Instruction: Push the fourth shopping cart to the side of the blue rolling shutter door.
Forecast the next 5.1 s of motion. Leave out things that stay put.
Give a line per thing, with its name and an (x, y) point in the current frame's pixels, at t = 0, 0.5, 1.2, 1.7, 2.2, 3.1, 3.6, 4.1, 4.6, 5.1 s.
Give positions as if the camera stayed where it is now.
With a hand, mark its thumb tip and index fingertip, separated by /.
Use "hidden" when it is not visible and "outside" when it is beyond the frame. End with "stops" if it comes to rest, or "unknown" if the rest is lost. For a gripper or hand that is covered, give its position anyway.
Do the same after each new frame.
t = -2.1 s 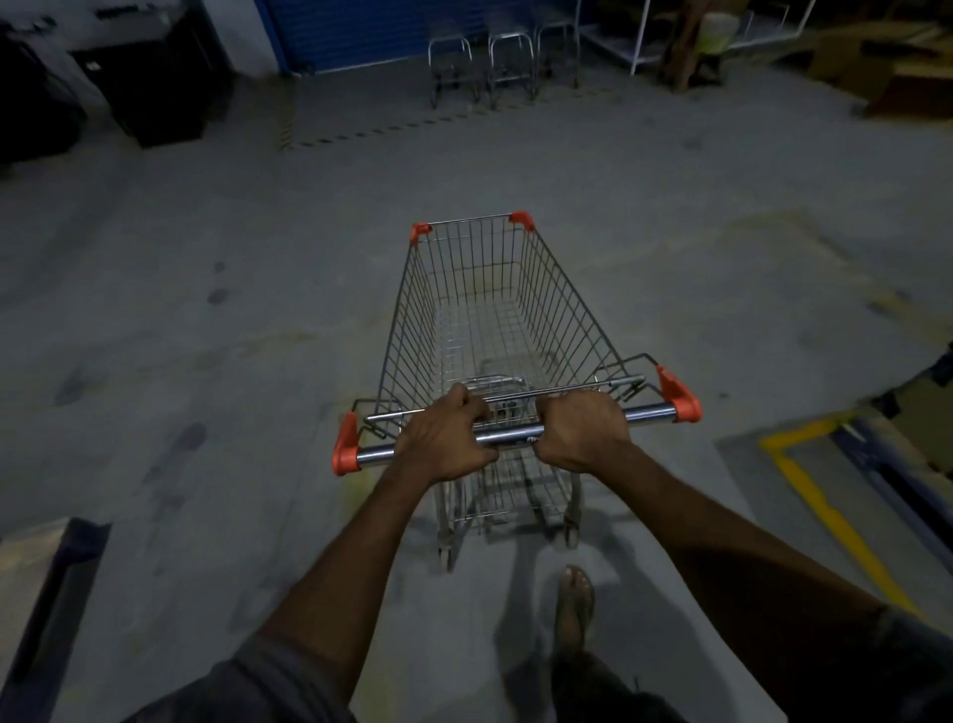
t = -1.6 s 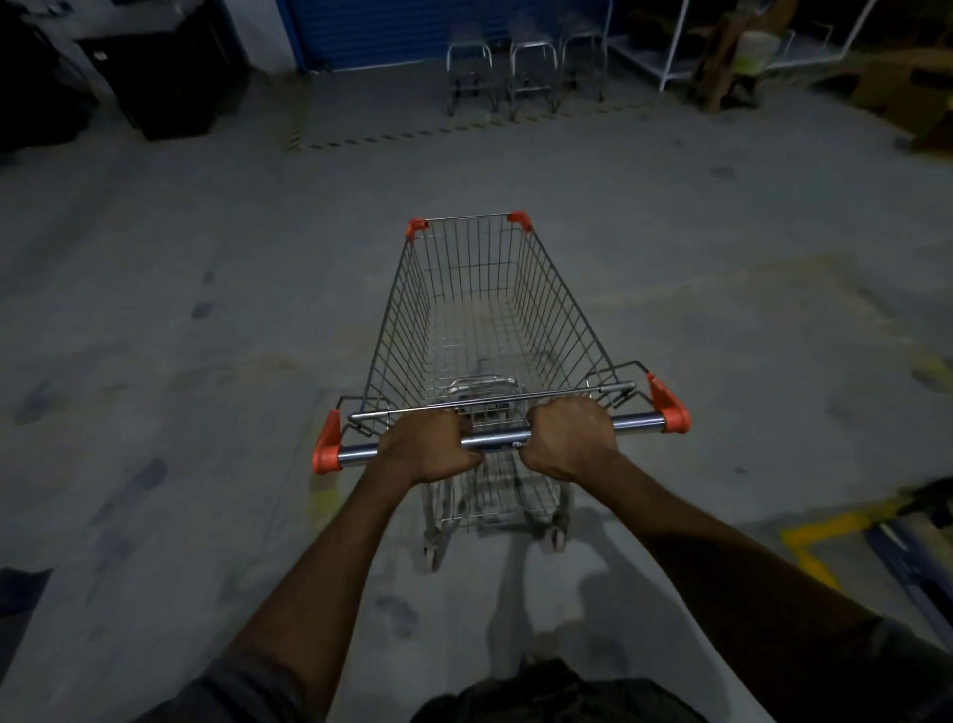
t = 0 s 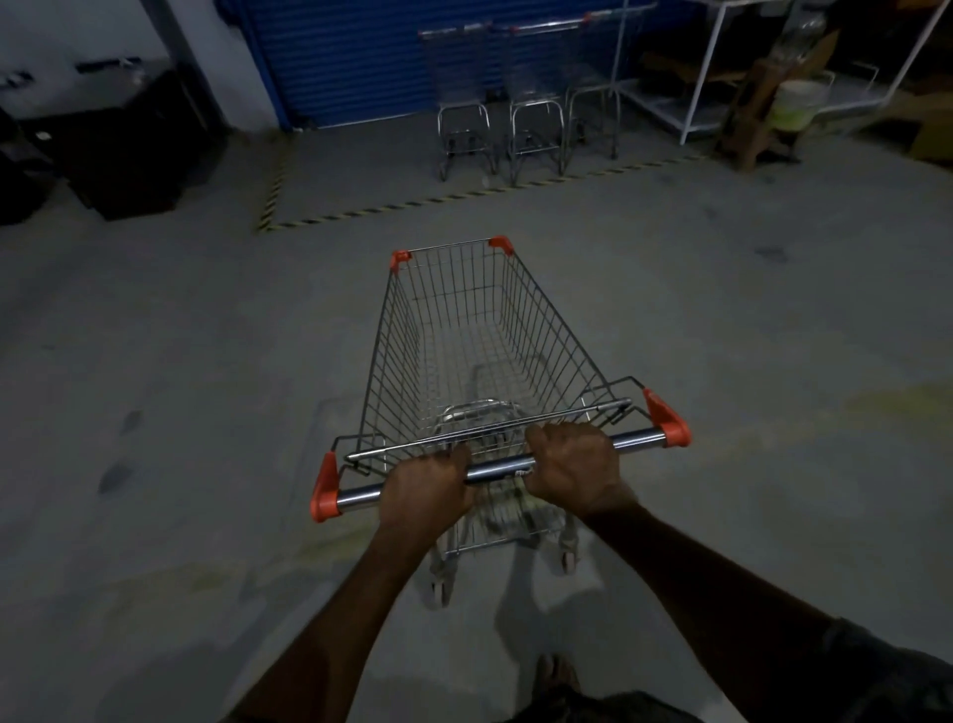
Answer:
wire shopping cart with two orange front corners: (475, 379) (461, 306) (439, 245) (422, 217) (408, 190) (399, 147) (394, 131) (389, 112) (383, 103) (384, 92)
left hand: (463, 491)/(450, 473) (474, 343)/(455, 321) (438, 241)/(425, 232) (424, 200)/(410, 193) (409, 167)/(397, 161) (380, 127)/(373, 120) (385, 101)/(377, 102) (389, 85)/(383, 86) (377, 70)/(373, 78) (374, 63)/(370, 67)
right hand: (543, 467)/(544, 449) (510, 335)/(514, 324) (464, 231)/(468, 233) (440, 189)/(438, 174) (429, 158)/(430, 153) (403, 114)/(406, 113) (399, 92)/(403, 94) (396, 75)/(400, 78) (389, 69)/(393, 68) (387, 56)/(389, 58)

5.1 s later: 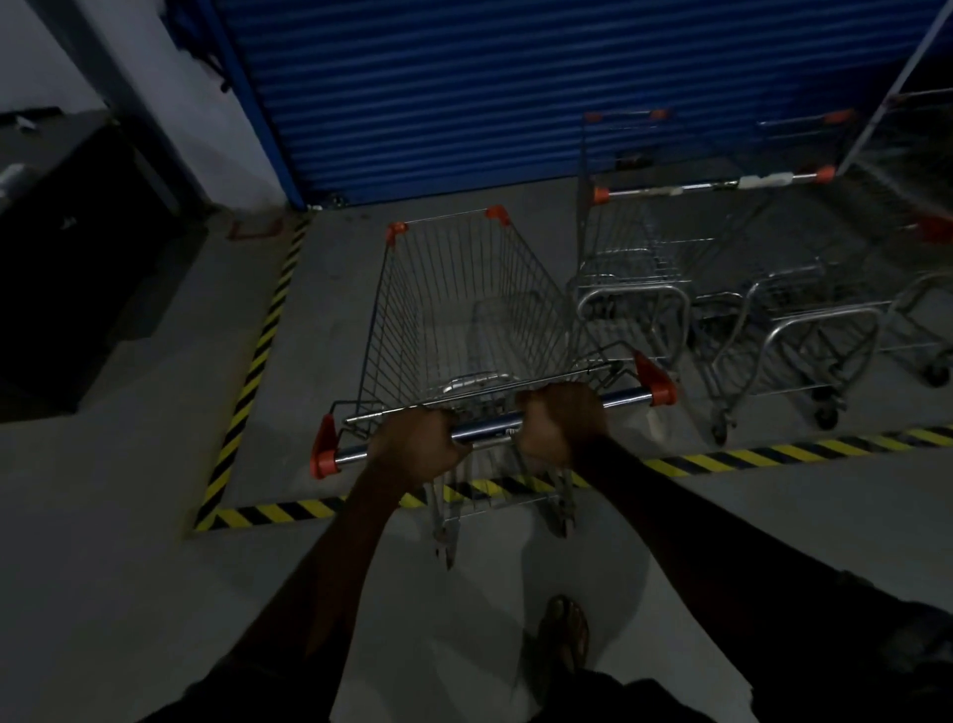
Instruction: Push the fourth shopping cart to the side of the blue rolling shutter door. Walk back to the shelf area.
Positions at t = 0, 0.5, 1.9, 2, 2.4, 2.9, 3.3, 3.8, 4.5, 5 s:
wire shopping cart with two orange front corners: (471, 337) (472, 282) (474, 216) (475, 212) (479, 216) (479, 216) (479, 216) (479, 216) (479, 216) hidden
left hand: (468, 443)/(449, 434) (467, 328)/(456, 322) (429, 219)/(447, 188) (430, 220)/(447, 188) (448, 225)/(454, 203) (442, 246)/(449, 229) (447, 300)/(451, 269) (494, 369)/(513, 329) outside unknown
right hand: (527, 435)/(529, 415) (507, 321)/(512, 308) (483, 217)/(494, 173) (486, 217)/(494, 172) (501, 237)/(517, 194) (497, 263)/(515, 227) (499, 300)/(525, 280) (508, 378)/(549, 372) outside unknown

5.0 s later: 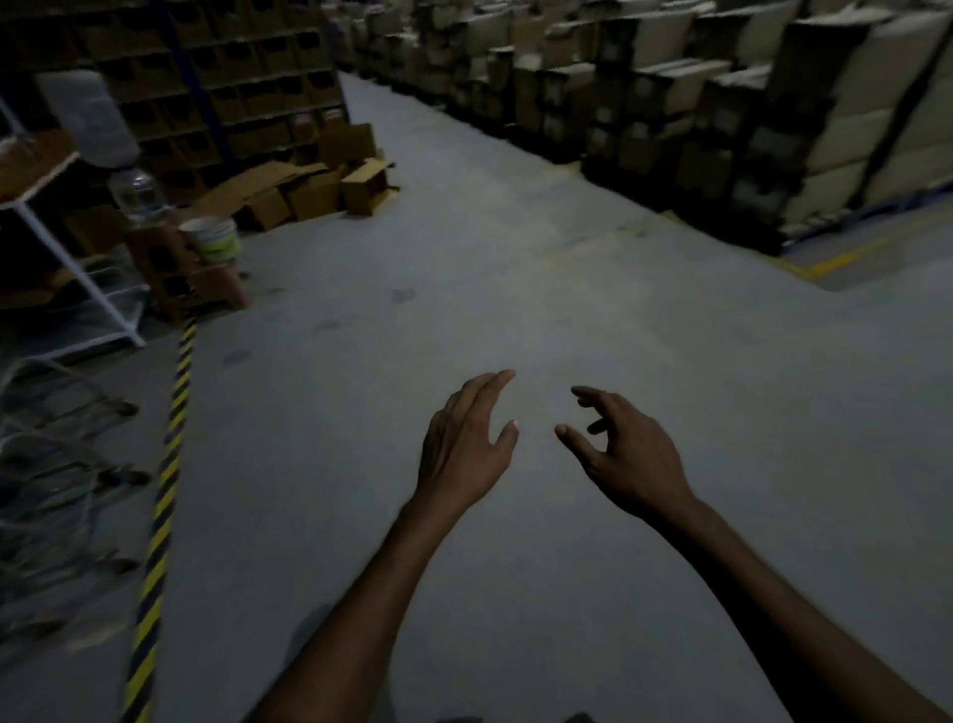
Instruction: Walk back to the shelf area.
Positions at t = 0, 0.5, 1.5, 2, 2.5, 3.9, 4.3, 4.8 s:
left hand: (513, 418)/(507, 366) (732, 333)/(733, 302) outside outside outside outside outside outside
right hand: (556, 424)/(573, 386) (778, 351)/(800, 333) outside outside outside outside outside outside

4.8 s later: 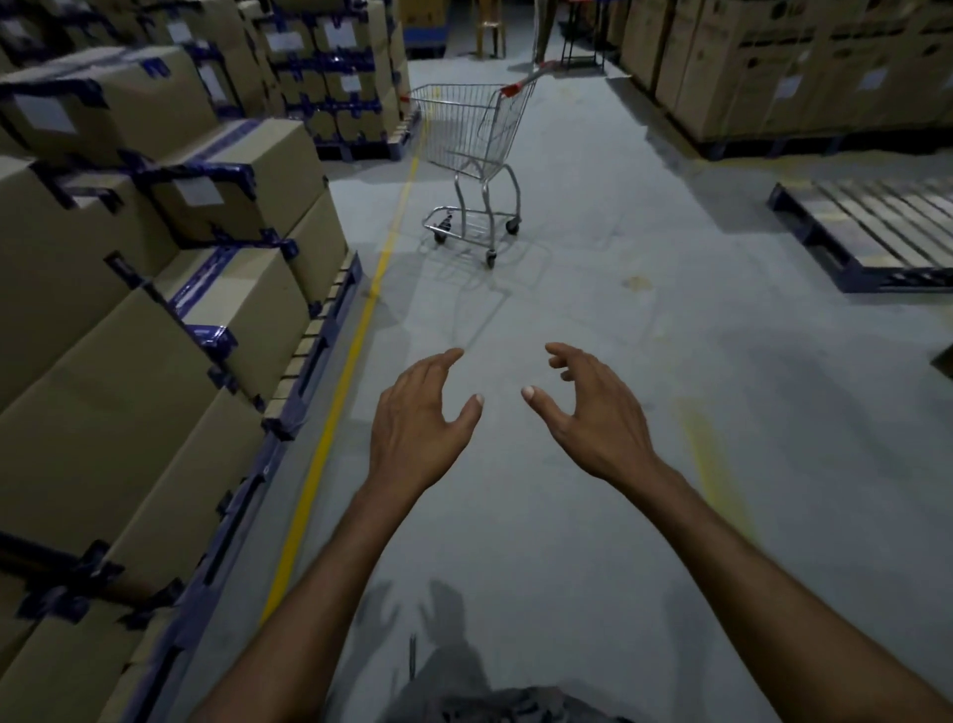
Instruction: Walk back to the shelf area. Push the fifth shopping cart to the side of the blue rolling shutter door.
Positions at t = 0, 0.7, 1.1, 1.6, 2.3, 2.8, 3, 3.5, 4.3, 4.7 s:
wire shopping cart with one orange front corner: (471, 131) (471, 131) (471, 131) (471, 131) (471, 131) (470, 132) (470, 133) (479, 140) (501, 157) (504, 169)
left hand: (476, 395)/(458, 352) (457, 196)/(454, 202) (467, 145)/(464, 148) (481, 97)/(479, 94) (506, 70)/(506, 61) (526, 78)/(522, 74) (526, 78)/(520, 78) (507, 91)/(507, 90) (512, 112)/(502, 114) (520, 132)/(507, 118)
right hand: (529, 386)/(548, 348) (480, 186)/(485, 191) (489, 138)/(495, 141) (499, 98)/(505, 93) (518, 75)/(522, 63) (534, 88)/(525, 71) (537, 92)/(525, 74) (531, 96)/(518, 85) (532, 111)/(536, 113) (545, 127)/(541, 126)

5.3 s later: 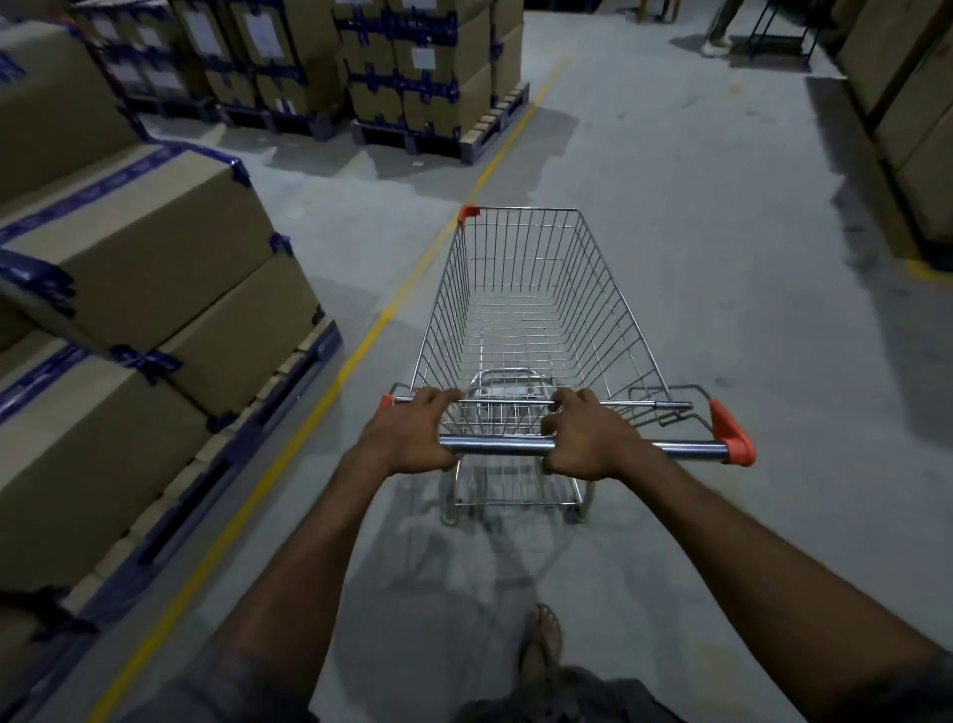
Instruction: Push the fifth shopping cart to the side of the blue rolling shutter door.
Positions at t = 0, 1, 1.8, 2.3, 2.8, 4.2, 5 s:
wire shopping cart with one orange front corner: (529, 340) (463, 490) (409, 672) outside outside hidden hidden
left hand: (457, 464)/(458, 396) outside outside unknown
right hand: (542, 470)/(543, 437) outside outside outside unknown

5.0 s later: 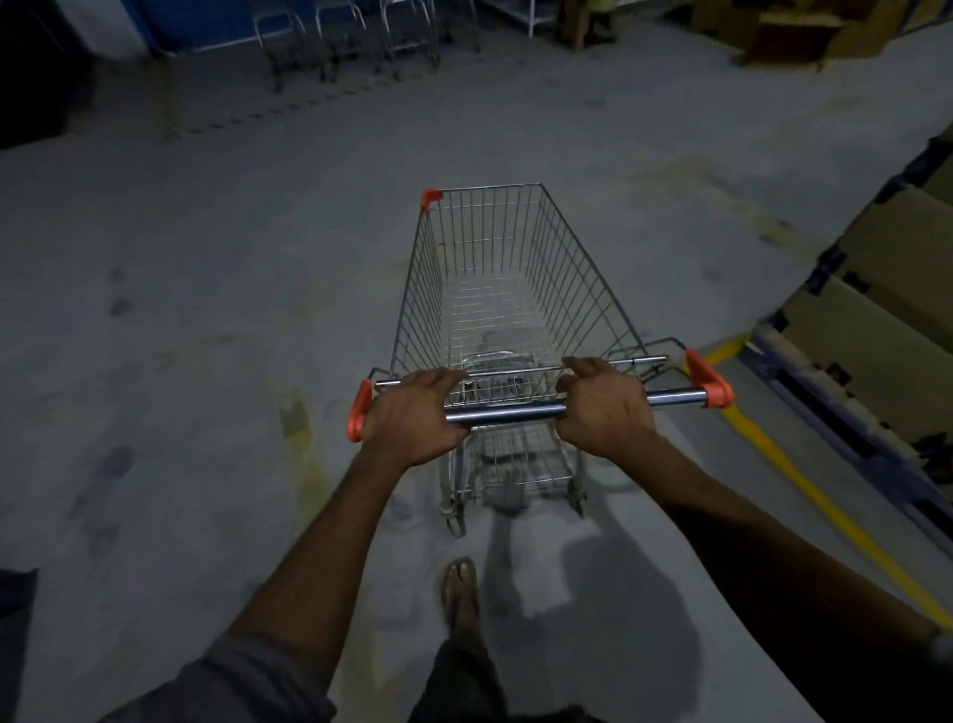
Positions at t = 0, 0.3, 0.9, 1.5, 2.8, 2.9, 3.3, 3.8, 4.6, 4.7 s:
wire shopping cart with one orange front corner: (506, 313) (441, 241) (383, 158) (363, 94) (312, 22) (306, 15) (285, 0) outside outside outside
left hand: (464, 423)/(460, 368) (413, 339)/(411, 294) (360, 239)/(359, 201) (347, 156)/(344, 135) (306, 66)/(298, 64) (302, 57)/(295, 58) (286, 33)/(281, 36) (254, 18)/(248, 12) (210, 2)/outside (207, 1)/outside
right hand: (567, 423)/(562, 394) (490, 331)/(490, 287) (415, 224)/(414, 188) (398, 144)/(395, 132) (350, 54)/(349, 47) (344, 51)/(344, 43) (322, 33)/(326, 38) (281, 15)/(278, 13) (234, 0)/outside outside

